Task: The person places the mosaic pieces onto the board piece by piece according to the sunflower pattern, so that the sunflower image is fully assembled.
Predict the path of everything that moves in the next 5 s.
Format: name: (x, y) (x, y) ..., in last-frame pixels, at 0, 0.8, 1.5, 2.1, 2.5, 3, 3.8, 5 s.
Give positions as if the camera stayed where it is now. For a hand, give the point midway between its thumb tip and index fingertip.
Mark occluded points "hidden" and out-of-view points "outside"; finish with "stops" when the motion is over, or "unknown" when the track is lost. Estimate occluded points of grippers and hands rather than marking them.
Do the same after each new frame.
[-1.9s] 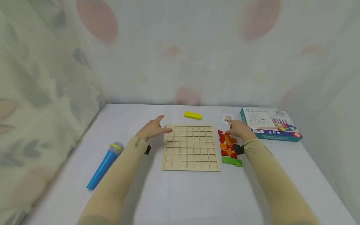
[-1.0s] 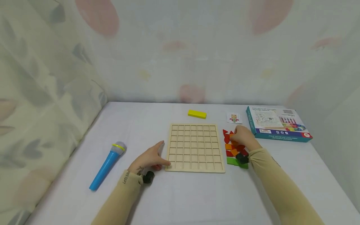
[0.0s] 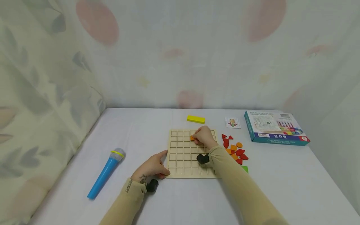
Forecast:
red triangle tile: (231, 137) (231, 137) (230, 137) (218, 131) (188, 136) stops
right hand: (189, 136) (193, 133) (227, 137) (214, 131) (184, 135) (183, 137) (206, 124) (219, 137)

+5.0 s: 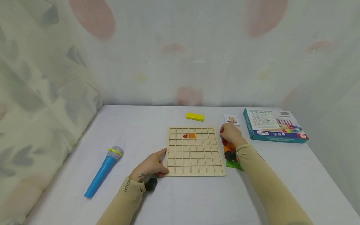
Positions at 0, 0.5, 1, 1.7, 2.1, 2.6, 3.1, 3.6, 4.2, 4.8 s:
red triangle tile: (222, 132) (206, 131) (198, 136) stops
orange round tile: (239, 143) (239, 143) (239, 143) (239, 143) (238, 142) (238, 142) (206, 140) (193, 142) stops
right hand: (218, 135) (202, 131) (194, 136) (204, 128) (234, 138) (235, 144) (202, 140) (189, 142) (197, 135) (230, 147)

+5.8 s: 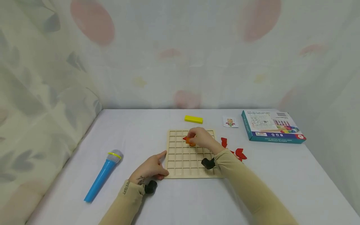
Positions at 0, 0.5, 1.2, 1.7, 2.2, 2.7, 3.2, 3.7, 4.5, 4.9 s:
orange square tile: (226, 151) (226, 151) (226, 151) (226, 151) (227, 151) (210, 143) (199, 143) stops
right hand: (185, 141) (181, 142) (198, 131) (223, 150) (223, 154) (206, 143) (195, 143) (195, 142) (230, 160) (230, 159)

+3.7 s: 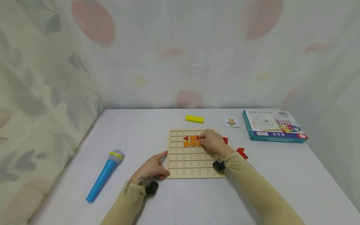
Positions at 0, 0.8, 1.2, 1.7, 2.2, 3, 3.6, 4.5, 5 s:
orange square tile: hidden (235, 157) (235, 156) (201, 145) (194, 149) stops
red triangle tile: (232, 152) (232, 152) (232, 152) (232, 152) (232, 152) (232, 152) (232, 152) (202, 147) (201, 149)
right hand: (196, 141) (231, 159) (231, 159) (198, 145) (190, 149) (209, 137) (229, 154) (200, 148) (197, 149)

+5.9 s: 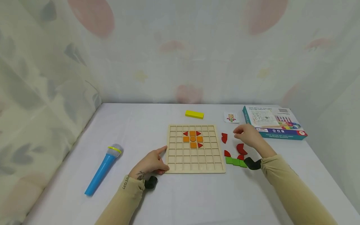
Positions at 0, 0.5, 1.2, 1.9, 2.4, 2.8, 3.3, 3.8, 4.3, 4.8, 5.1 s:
red triangle tile: (245, 153) (245, 152) (223, 134) (186, 145) stops
green square tile: (236, 162) (236, 162) (236, 162) (236, 162) (236, 162) (236, 162) (236, 162) (237, 163) (202, 147) (194, 151) (193, 152)
right hand: (230, 136) (239, 147) (219, 137) (183, 146) (183, 146) (190, 135) (228, 150) (232, 165) (199, 148) (189, 152) (189, 152)

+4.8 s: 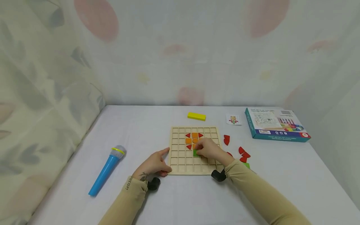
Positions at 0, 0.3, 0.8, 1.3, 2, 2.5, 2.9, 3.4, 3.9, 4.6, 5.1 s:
green square tile: (247, 165) (247, 165) (247, 165) (246, 165) (204, 154) (196, 160) stops
green square tile: (231, 162) (231, 162) (231, 162) (231, 162) (231, 162) (231, 162) (231, 162) (231, 162) (232, 163) (197, 167) (197, 168)
right hand: (191, 153) (191, 153) (224, 149) (242, 169) (201, 155) (192, 160) (193, 159) (225, 158) (229, 166) (195, 168) (193, 168)

